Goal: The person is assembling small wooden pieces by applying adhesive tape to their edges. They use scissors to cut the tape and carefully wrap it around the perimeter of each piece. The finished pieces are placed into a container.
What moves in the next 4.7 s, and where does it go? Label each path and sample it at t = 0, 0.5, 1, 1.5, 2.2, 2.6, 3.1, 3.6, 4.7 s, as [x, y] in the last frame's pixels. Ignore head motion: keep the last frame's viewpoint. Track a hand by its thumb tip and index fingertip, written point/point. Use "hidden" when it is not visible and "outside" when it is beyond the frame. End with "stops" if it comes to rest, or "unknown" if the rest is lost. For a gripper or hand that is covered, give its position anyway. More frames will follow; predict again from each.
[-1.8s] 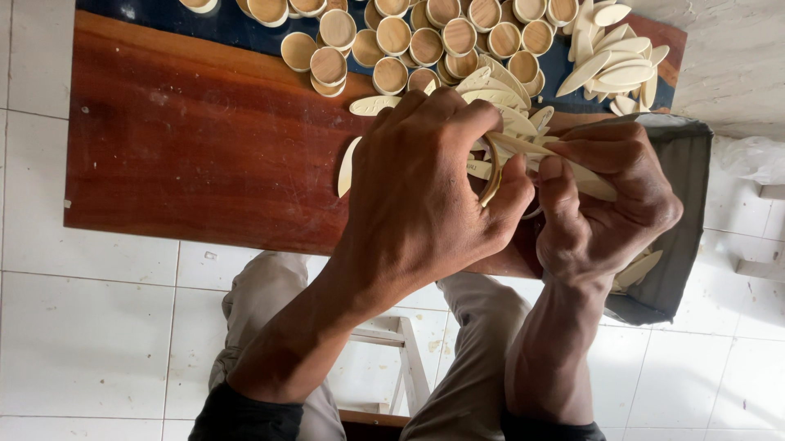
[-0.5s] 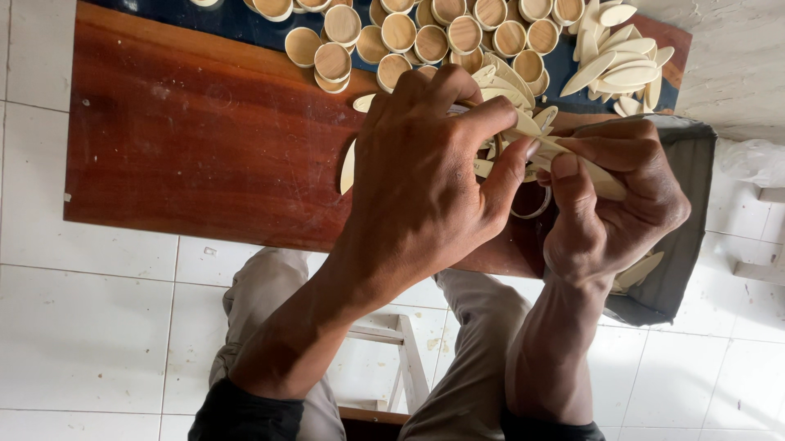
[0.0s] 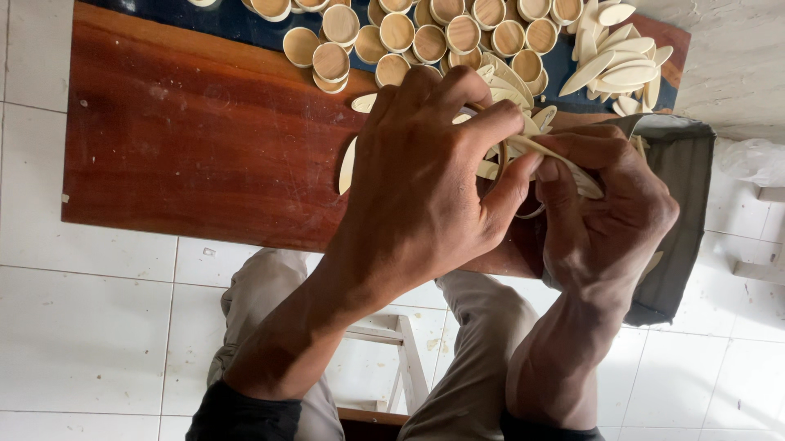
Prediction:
engraved oval wooden piece: [554, 163] [570, 175] [582, 180] [580, 182] [579, 183] [569, 182] [580, 184] [579, 184] [573, 187]
yellowish adhesive tape roll: [480, 140] [491, 144] [482, 120] [482, 117] [480, 110] [478, 115] [485, 121] [484, 118] hidden
left hand: [533, 156]/[508, 135] [544, 171]/[530, 148] [545, 164]/[535, 143] [546, 162]/[521, 150] [543, 152]/[512, 156] [534, 157]/[503, 163] [532, 170]/[520, 163] [523, 156]/[517, 162] [517, 174]/[503, 178]
right hand: [545, 156]/[543, 144] [564, 170]/[562, 154] [567, 176]/[566, 159] [563, 173]/[565, 159] [557, 175]/[556, 158] [534, 171]/[538, 155] [555, 173]/[562, 157] [555, 171]/[560, 155] [551, 172]/[559, 168]

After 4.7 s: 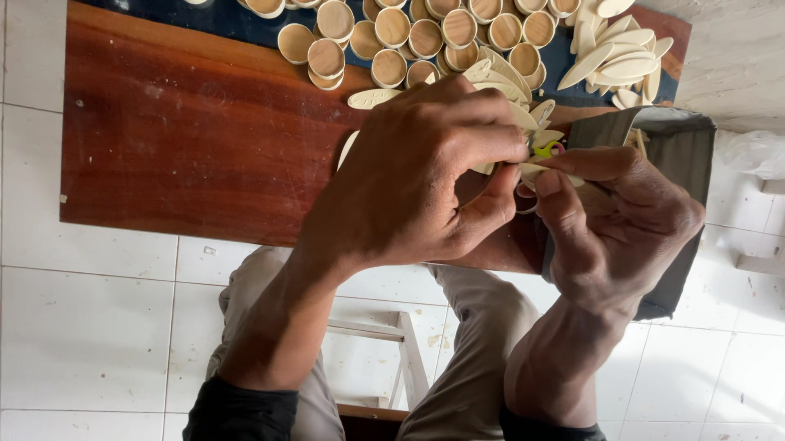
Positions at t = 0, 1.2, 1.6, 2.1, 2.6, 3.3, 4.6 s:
engraved oval wooden piece: [568, 184] [558, 184] [560, 184] [554, 180] [556, 108] [489, 63] [441, 93]
left hand: [510, 172]/[497, 176] [502, 170]/[476, 181] [494, 165]/[466, 181] [517, 170]/[475, 181] [500, 112]/[500, 130] [471, 104]/[469, 115] [460, 120]/[445, 128]
right hand: [546, 169]/[555, 165] [533, 168]/[540, 161] [527, 169]/[538, 163] [522, 167]/[523, 164] [518, 112]/[517, 107] [492, 97]/[496, 96] [455, 134]/[450, 130]

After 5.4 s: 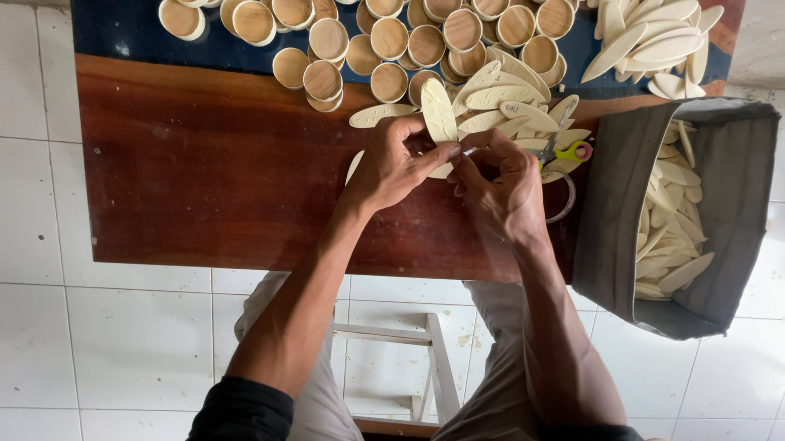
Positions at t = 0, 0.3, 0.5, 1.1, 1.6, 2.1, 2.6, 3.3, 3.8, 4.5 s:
engraved oval wooden piece: [439, 114] [440, 114] [440, 110] [437, 102] [432, 95] [443, 98] [438, 94] [431, 93] [456, 105] [437, 123]
yellowish adhesive tape roll: [478, 162] hidden hidden hidden [476, 155] [480, 153] [484, 144] [483, 140] [489, 134] [470, 145]
left hand: [466, 140]/[440, 153] [467, 139]/[439, 157] [462, 140]/[440, 156] [462, 133]/[457, 134] [450, 127]/[452, 127] [458, 137]/[450, 138] [465, 135]/[460, 131] [460, 124]/[459, 117] [481, 142]/[464, 132] [434, 105]/[436, 105]
right hand: [454, 148]/[455, 155] [453, 151]/[456, 156] [453, 147]/[457, 157] [453, 147]/[450, 152] [455, 142]/[452, 140] [456, 143]/[459, 142] [464, 141]/[461, 142] [482, 134]/[484, 127] [475, 134]/[504, 121] [441, 145]/[471, 132]

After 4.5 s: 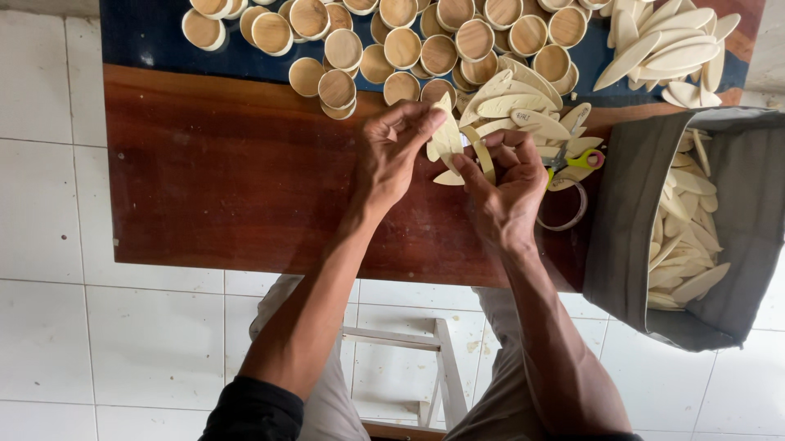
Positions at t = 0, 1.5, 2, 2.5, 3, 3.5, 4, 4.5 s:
pale oval wooden piece: hidden [375, 170] [404, 143] [415, 143] [408, 140] [397, 131] [435, 156] [420, 139]
yellowish adhesive tape roll: [478, 154] [543, 147] [461, 168] [455, 169] [459, 171] [473, 173] [482, 149] [489, 164]
left hand: [444, 115]/[445, 115] [371, 181]/[365, 164] [450, 146]/[444, 128] [462, 142]/[452, 139] [452, 144]/[446, 144] [409, 128]/[411, 112] [444, 161]/[447, 141] [418, 128]/[425, 112]
right hand: [450, 154]/[480, 141] [537, 125]/[547, 121] [477, 144]/[469, 137] [457, 158]/[459, 136] [454, 155]/[453, 138] [472, 150]/[464, 156] [464, 149]/[486, 142] [494, 133]/[486, 143]

